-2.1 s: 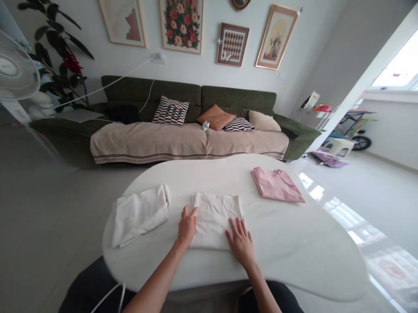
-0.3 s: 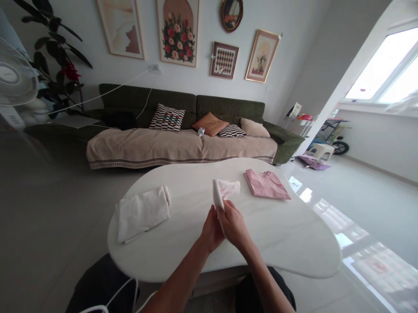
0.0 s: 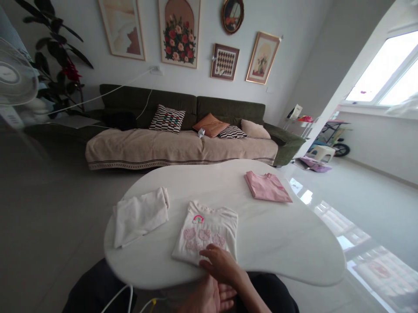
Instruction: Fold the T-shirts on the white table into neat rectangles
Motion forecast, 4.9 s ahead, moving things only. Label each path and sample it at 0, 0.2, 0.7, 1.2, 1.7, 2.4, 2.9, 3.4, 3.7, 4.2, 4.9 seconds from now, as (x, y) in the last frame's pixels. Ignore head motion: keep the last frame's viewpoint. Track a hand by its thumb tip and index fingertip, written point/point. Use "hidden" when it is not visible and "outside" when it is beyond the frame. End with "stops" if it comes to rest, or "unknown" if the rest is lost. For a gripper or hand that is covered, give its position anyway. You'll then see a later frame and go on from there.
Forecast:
white T-shirt with pink print: (208, 233) (210, 235) (210, 234) (218, 212) (223, 209) (265, 202) (268, 180) (270, 186) stops
white jersey with navy number 7: (141, 215) (141, 215) (141, 215) (141, 215) (141, 215) (141, 215) (141, 215) (141, 215) (140, 216) (190, 219) (211, 225)
right hand: (206, 255)/(202, 249) (229, 245)/(229, 234) (235, 220)/(236, 217) (238, 203)/(238, 204) (236, 214)/(237, 215) (268, 201)/(263, 198) (276, 190)/(277, 183) unknown

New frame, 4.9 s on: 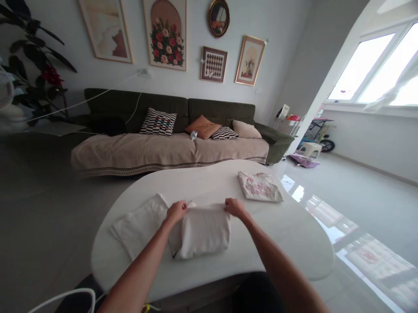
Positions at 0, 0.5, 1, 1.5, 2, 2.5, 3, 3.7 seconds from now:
white jersey with navy number 7: (205, 230) (210, 174) (205, 223) (210, 219) (213, 231) stops
white T-shirt with blue print: (140, 225) (140, 225) (140, 225) (140, 225) (140, 225) (140, 225) (131, 220) (133, 221)
left hand: (189, 208)/(189, 208) (185, 192)/(185, 192) (193, 249)/(194, 243) (176, 255)/(182, 251) (180, 262)/(187, 259) (179, 243)/(182, 236) (162, 222)/(157, 215) (191, 226)/(186, 214)
right hand: (224, 202)/(226, 202) (244, 192)/(243, 193) (230, 247)/(232, 235) (258, 229)/(258, 237) (240, 223)/(234, 220) (217, 228)/(217, 215) unknown

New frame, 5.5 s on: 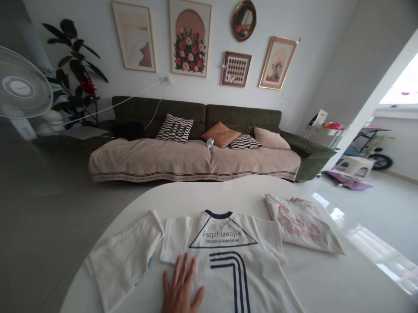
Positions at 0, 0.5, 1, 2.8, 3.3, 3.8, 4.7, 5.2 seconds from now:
white jersey with navy number 7: (227, 270) (227, 270) (227, 270) (234, 285) (243, 284) (244, 288) (234, 281) (226, 283)
left hand: (196, 287)/(195, 259) (199, 287)/(196, 259) (201, 292)/(195, 263) (173, 225)/(171, 227) (206, 217)/(207, 210) (197, 221)/(195, 215) unknown

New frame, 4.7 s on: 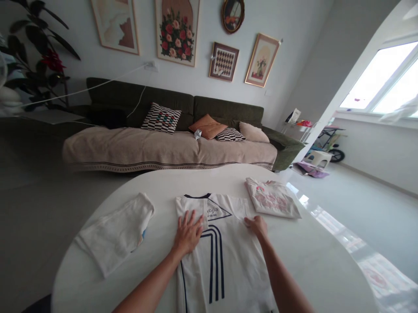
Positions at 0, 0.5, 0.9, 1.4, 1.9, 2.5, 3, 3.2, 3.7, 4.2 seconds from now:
white jersey with navy number 7: (219, 248) (212, 246) (211, 257) (209, 262) (210, 261) (208, 261) (206, 251) stops
right hand: (248, 217)/(252, 219) (214, 213)/(211, 205) (252, 265)/(251, 260) (249, 311)/(241, 307) (255, 311)/(242, 294) (241, 297)/(231, 287) (223, 269)/(224, 247) stops

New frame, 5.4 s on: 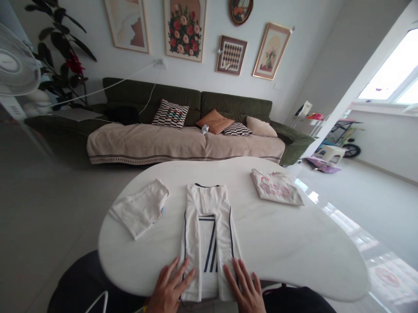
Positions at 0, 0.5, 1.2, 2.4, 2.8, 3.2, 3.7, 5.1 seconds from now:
white jersey with navy number 7: (208, 237) (208, 231) (209, 224) (204, 224) (204, 224) (207, 228) (215, 205) (214, 226)

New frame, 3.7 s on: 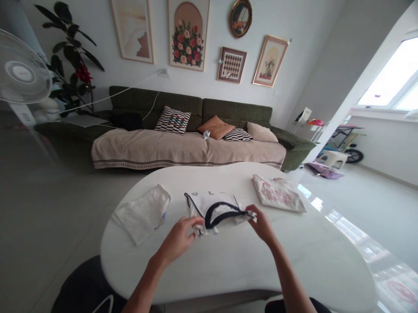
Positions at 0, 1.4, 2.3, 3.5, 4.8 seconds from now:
white jersey with navy number 7: (216, 211) (215, 233) (215, 233) (274, 223) (279, 192)
left hand: (194, 234)/(201, 223) (209, 236)/(210, 221) (201, 217)/(197, 205) (254, 214)/(250, 206) (162, 216)/(160, 210)
right hand: (250, 218)/(247, 210) (224, 235)/(227, 221) (231, 221)/(236, 213) unknown

